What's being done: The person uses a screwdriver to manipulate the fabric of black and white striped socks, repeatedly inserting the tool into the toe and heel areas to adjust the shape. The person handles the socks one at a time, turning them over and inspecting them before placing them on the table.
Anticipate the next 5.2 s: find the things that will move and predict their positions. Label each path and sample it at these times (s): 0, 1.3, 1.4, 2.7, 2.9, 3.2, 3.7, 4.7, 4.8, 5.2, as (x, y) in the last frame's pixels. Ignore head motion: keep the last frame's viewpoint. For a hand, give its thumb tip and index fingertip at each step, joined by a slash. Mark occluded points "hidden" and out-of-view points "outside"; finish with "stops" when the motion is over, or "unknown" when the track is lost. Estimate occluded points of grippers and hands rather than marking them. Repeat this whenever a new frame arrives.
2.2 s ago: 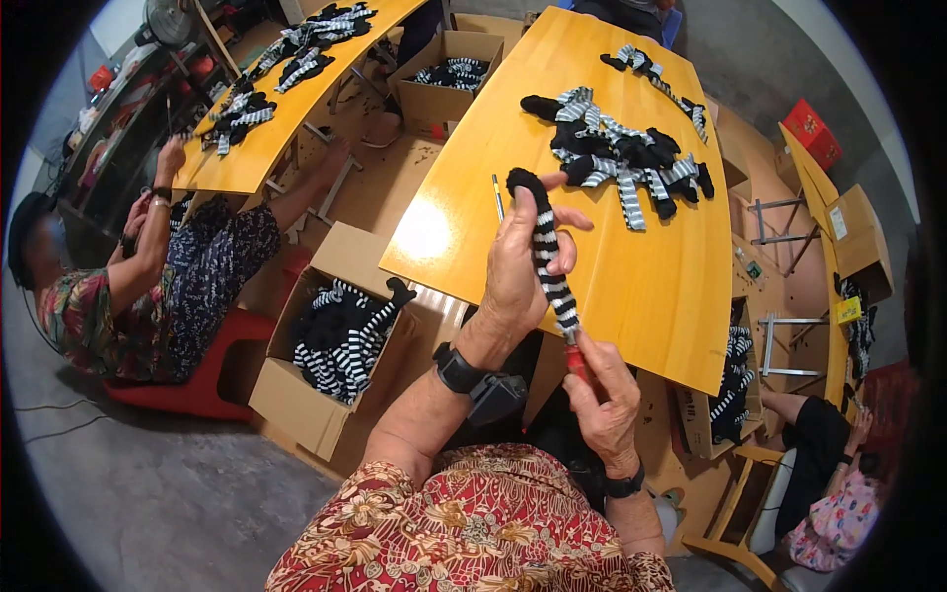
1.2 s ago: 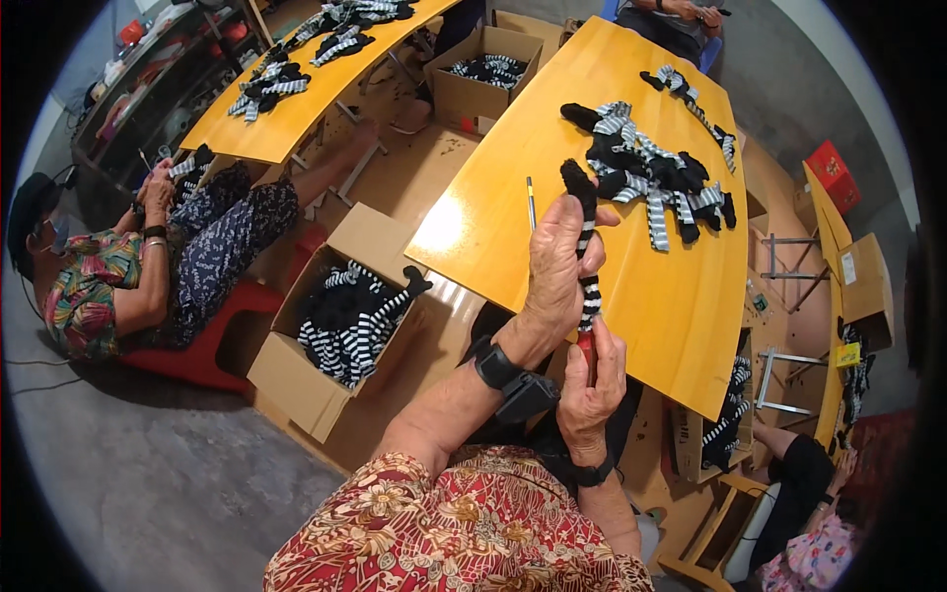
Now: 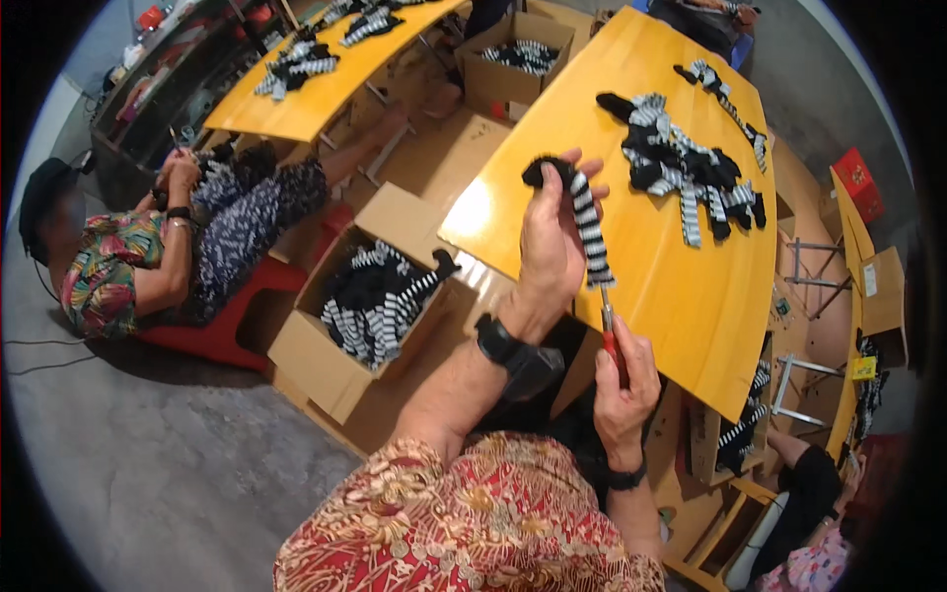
black and white striped sock: (584, 212) (588, 231) (589, 231) (624, 250) (607, 261) (609, 250) (582, 253) (562, 256) (564, 270) (598, 285)
red-handled screwdriver: (607, 318) (604, 333) (603, 331) (639, 331) (631, 339) (609, 339) (617, 340) (619, 349) (621, 356) (637, 366)
left hand: (541, 159)/(574, 151) (566, 185)/(581, 181) (567, 186)/(581, 183) (626, 252)/(617, 265) (606, 245)/(606, 256) (600, 232)/(604, 240) (557, 190)/(578, 194) (545, 202)/(571, 183) (554, 218)/(582, 206) (602, 235)/(626, 238)
right hand: (608, 352)/(617, 316) (597, 353)/(616, 319) (596, 352)/(615, 319) (634, 349)/(649, 317) (628, 360)/(638, 325) (596, 365)/(612, 332) (617, 363)/(626, 327) (623, 371)/(622, 333) (631, 377)/(621, 340) (651, 378)/(636, 342)

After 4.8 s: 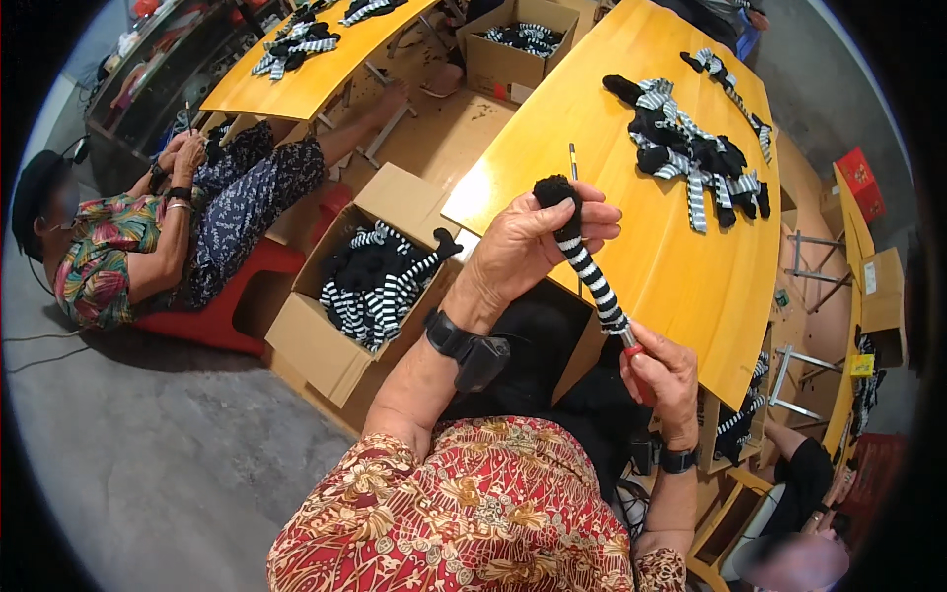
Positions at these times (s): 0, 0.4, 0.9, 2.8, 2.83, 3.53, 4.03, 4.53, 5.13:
black and white striped sock: (574, 252) (609, 267) (596, 242) (621, 219) (620, 220) (638, 234) (622, 227) (627, 226) (638, 241)
red-handled screwdriver: (629, 340) (645, 351) (638, 336) (635, 322) (637, 321) (649, 326) (629, 332) (636, 327) (639, 326)
left hand: (567, 198)/(593, 187) (616, 216)/(639, 221) (575, 171)/(588, 169) (568, 176)/(582, 154) (575, 171)/(588, 154) (614, 187)/(617, 181) (603, 168)/(604, 170) (606, 179)/(607, 177) (620, 204)/(619, 197)
right hand: (639, 362)/(628, 324) (660, 363)/(644, 327) (641, 355)/(647, 316) (634, 334)/(650, 300) (635, 334)/(650, 300) (645, 340)/(662, 306) (627, 351)/(644, 312) (631, 345)/(648, 308) (632, 342)/(653, 309)

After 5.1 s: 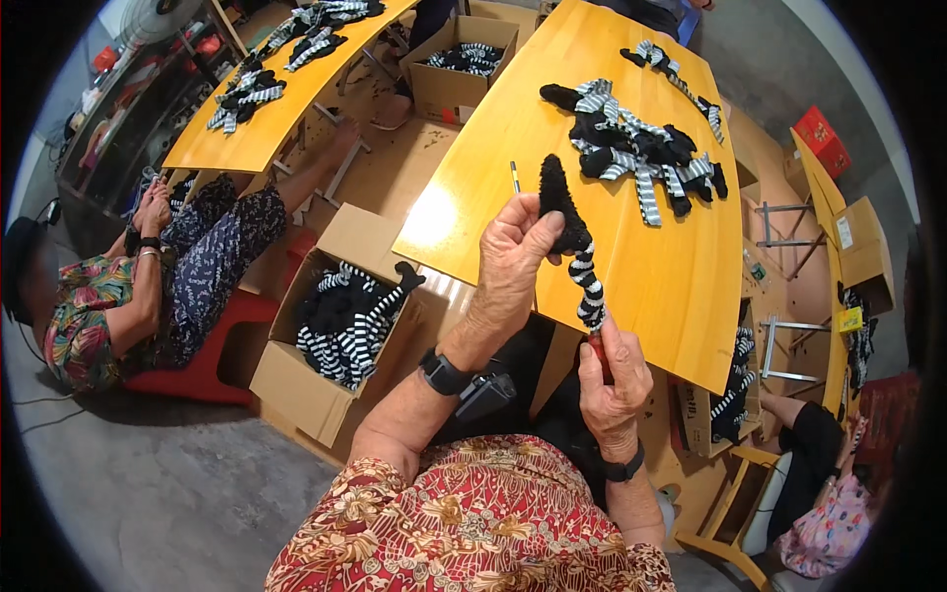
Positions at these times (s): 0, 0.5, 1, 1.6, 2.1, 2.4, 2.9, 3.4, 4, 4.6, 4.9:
black and white striped sock: (580, 252) (579, 245) (583, 238) (556, 245) (571, 237) (577, 231) (563, 230) (560, 242) (564, 250) (585, 266) (587, 251)
red-handled screwdriver: (595, 334) (594, 323) (603, 324) (605, 327) (597, 324) (582, 308) (580, 318) (590, 330) (594, 355) (599, 351) (599, 340)
left hand: (555, 219)/(553, 213) (556, 212)/(554, 210) (553, 203)/(555, 195) (540, 172)/(555, 188) (547, 188)/(550, 187) (559, 192)/(559, 196) (532, 184)/(533, 189) (522, 208)/(529, 166) (535, 205)/(536, 197) (561, 220)/(564, 215) (554, 213)/(558, 197)
right hand: (591, 350)/(605, 316) (594, 344)/(608, 307) (601, 342)/(613, 306) (609, 350)/(611, 319) (596, 338)/(605, 305) (579, 326)/(596, 289) (576, 335)/(587, 298) (591, 349)/(601, 311) (591, 375)/(601, 339) (596, 372)/(608, 340) (595, 365)/(606, 334)

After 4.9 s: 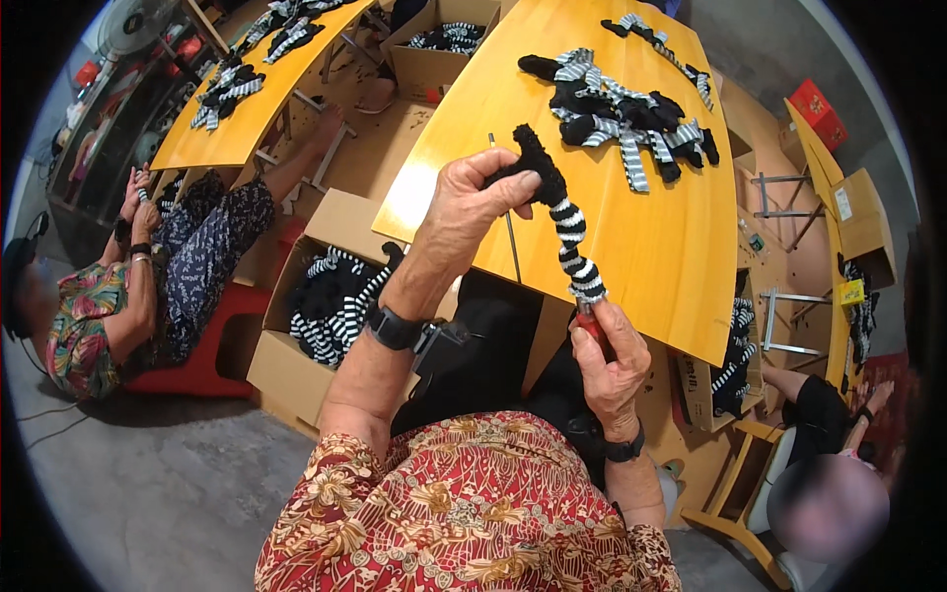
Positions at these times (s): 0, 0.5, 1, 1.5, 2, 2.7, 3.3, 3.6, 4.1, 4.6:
black and white striped sock: (565, 216) (511, 220) (497, 215) (532, 260) (542, 265) (579, 239) (318, 283) (347, 273) hidden hidden
red-handled screwdriver: (584, 309) (578, 316) (594, 218) (574, 206) stops
black and white striped sock: (630, 152) (630, 152) (630, 152) (630, 152) (630, 152) (630, 152) (630, 152) (637, 168) (642, 246) (622, 278)
left hand: (525, 177)/(529, 161) (487, 171)/(502, 160) (470, 166)/(500, 161) (544, 219)/(565, 228) (565, 237)/(569, 228) (543, 292)/(553, 298) (325, 295)/(332, 286) (344, 296)/(337, 280) (523, 322)/(532, 313) (602, 318)/(603, 316)
right hand: (581, 336)/(591, 303) (590, 340)/(586, 312) (606, 251)/(607, 222) (557, 228)/(550, 223) (581, 217)/(577, 215) (615, 191)/(616, 201) (637, 178)/(634, 169) (642, 195)/(641, 190) (650, 278)/(652, 273) (618, 326)/(627, 311)

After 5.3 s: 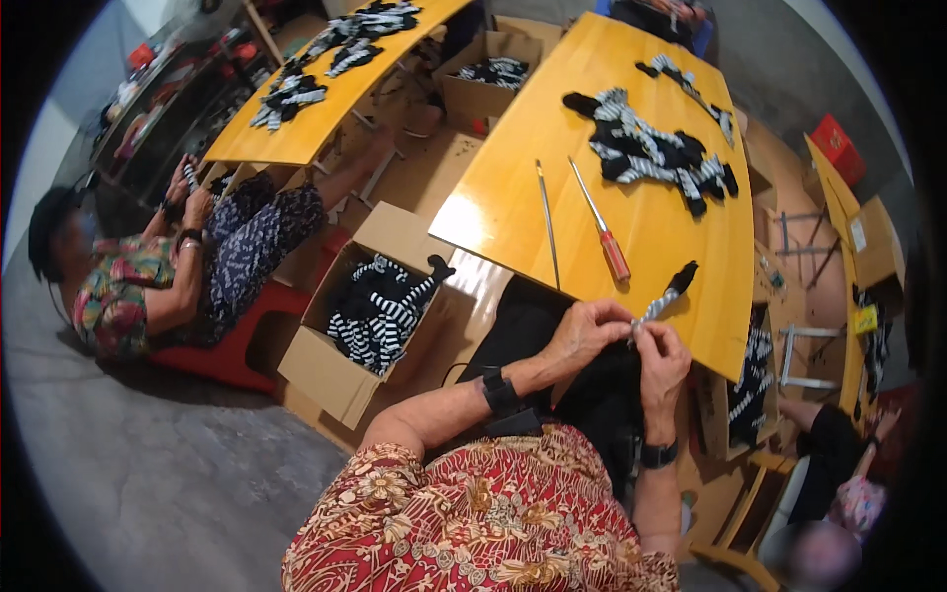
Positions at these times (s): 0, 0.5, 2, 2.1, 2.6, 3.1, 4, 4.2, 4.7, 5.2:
black and white striped sock: (664, 299) (682, 318) (742, 280) (743, 278) (725, 265) (705, 282) (686, 280) (697, 282) (707, 281) (699, 293)
left hand: (626, 328)/(629, 322) (634, 326)/(631, 323) (716, 266)/(704, 259) (718, 262)/(705, 254) (704, 243)/(694, 234) (672, 251)/(675, 262) (652, 246)/(654, 253) (663, 260)/(665, 262) (664, 277)/(657, 276) (662, 267)/(660, 270)
right hand: (641, 329)/(643, 329) (644, 329)/(643, 329) (732, 267)/(730, 260) (731, 260)/(731, 255) (712, 231)/(709, 229) (696, 265)/(691, 269) (680, 268)/(677, 275) (685, 271)/(681, 276) (692, 283)/(693, 286) (686, 279)/(687, 283)

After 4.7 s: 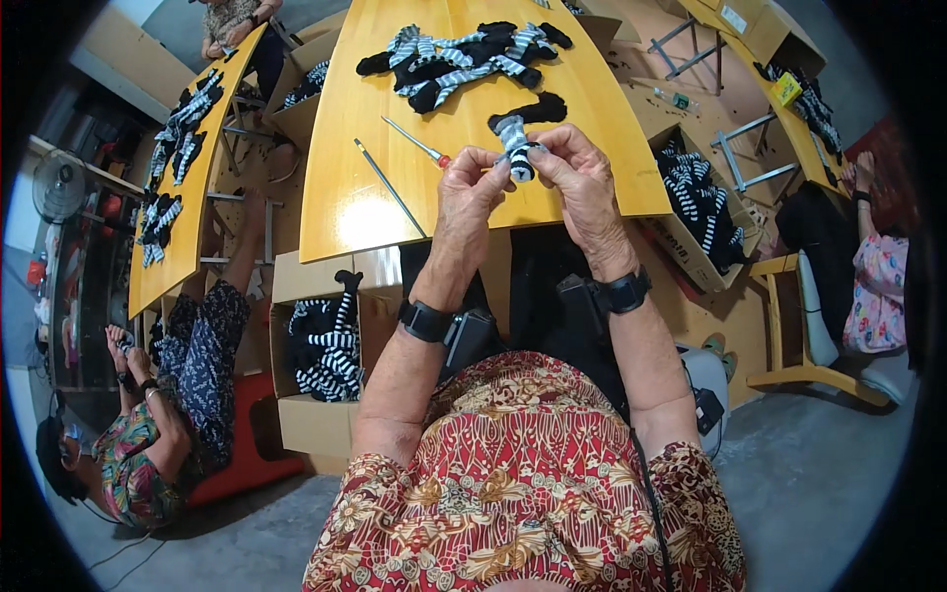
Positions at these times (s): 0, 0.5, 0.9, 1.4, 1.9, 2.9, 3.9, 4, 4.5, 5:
black and white striped sock: (513, 141) (519, 157) (515, 151) (517, 160) (514, 162) (509, 167) (505, 185) (502, 183) (523, 195) (500, 193)
left hand: (507, 164)/(501, 167) (499, 157)/(497, 161) (498, 159)/(491, 161) (521, 170)/(513, 160) (500, 163)/(496, 164) (495, 163)/(492, 165) (491, 182)/(487, 180) (488, 174)/(482, 173) (503, 187)/(514, 188) (475, 180)/(493, 178)
right hand: (533, 152)/(538, 153) (533, 152)/(536, 154) (529, 153)/(532, 155) (532, 159)/(535, 159) (530, 164)/(536, 166) (529, 164)/(535, 164) (523, 170)/(521, 171) (523, 175)/(518, 173) (519, 156)/(520, 159) (501, 159)/(503, 167)

